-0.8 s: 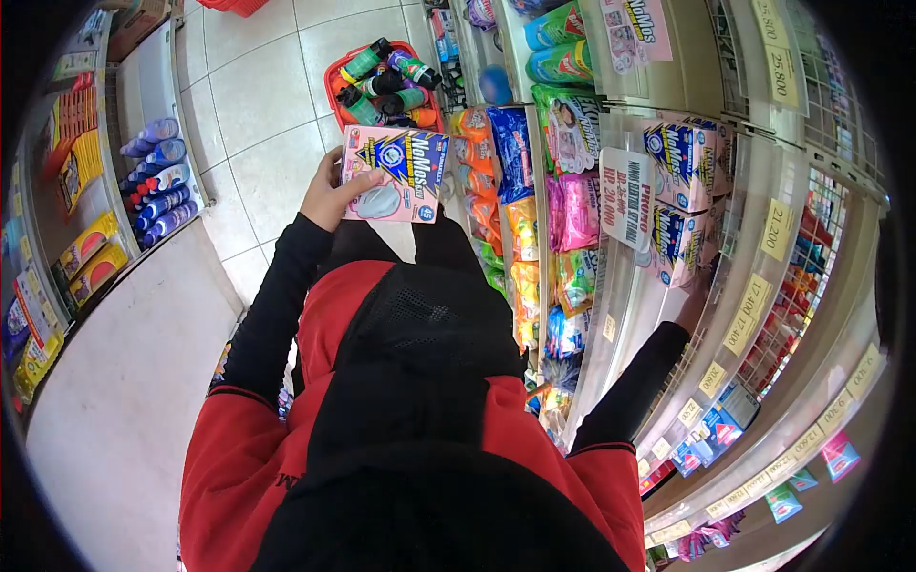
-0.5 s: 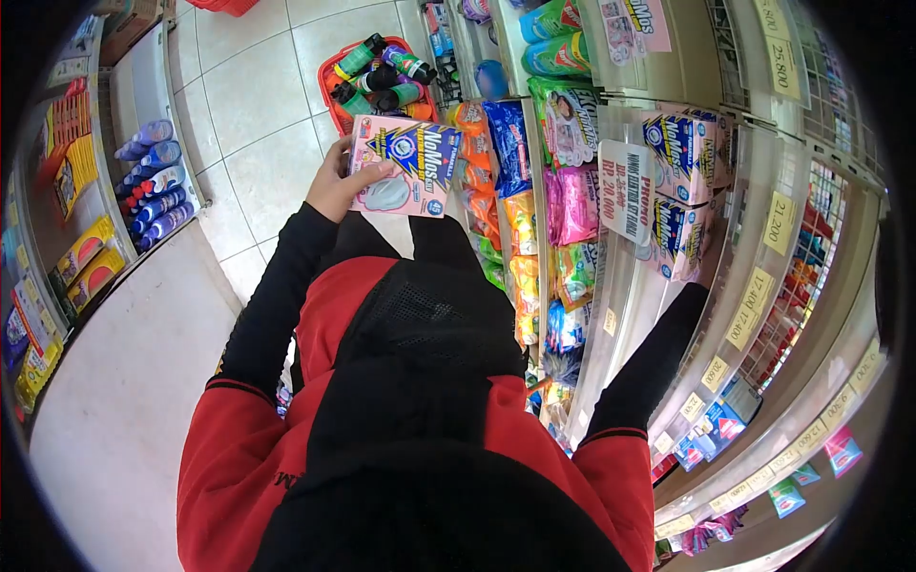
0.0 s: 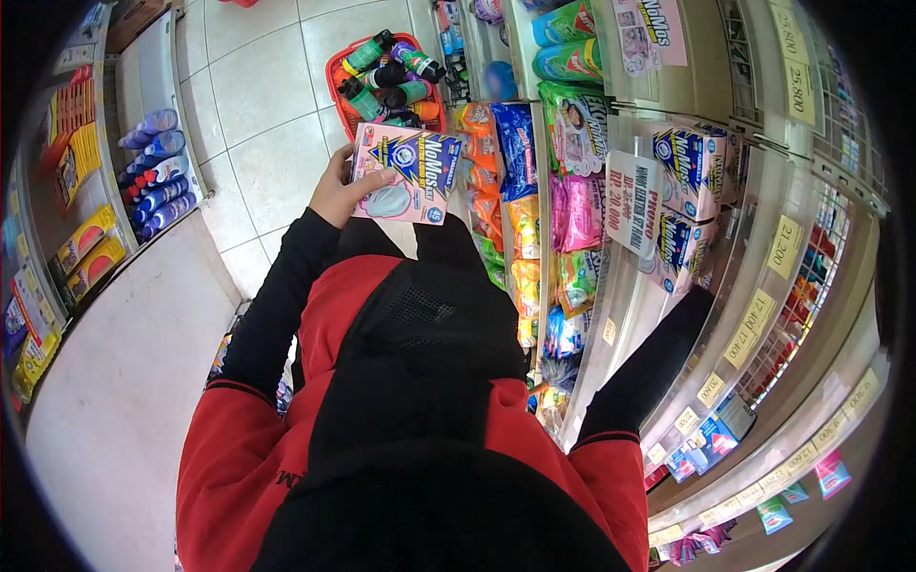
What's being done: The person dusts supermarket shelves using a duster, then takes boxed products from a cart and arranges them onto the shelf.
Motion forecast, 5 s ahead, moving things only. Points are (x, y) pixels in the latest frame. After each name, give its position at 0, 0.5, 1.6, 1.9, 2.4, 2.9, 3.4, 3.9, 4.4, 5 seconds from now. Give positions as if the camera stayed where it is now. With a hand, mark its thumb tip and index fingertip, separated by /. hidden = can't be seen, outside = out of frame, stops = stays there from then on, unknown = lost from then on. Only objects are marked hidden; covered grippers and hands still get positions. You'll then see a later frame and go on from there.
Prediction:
pink NoMos box: (405, 174) (413, 164) (435, 160) (432, 169) (475, 194) (480, 225) (625, 344) (687, 314) (718, 270) hidden
left hand: (388, 171)/(362, 146) (397, 161)/(369, 137) (422, 155)/(394, 130) (418, 165)/(390, 142) (451, 187)/(438, 153) (459, 224)/(453, 167) (650, 270)/(663, 192) (684, 159)/(717, 142) (711, 160)/(718, 135) (728, 157)/(706, 139)
right hand: (718, 228)/(743, 220) (735, 171)/(760, 163) (730, 265)/(735, 257) (729, 255)/(731, 244) (712, 298)/(707, 272) (688, 313)/(695, 309) (621, 396)/(619, 362) (673, 341)/(686, 337) (720, 287)/(721, 280) (730, 252)/(730, 242)

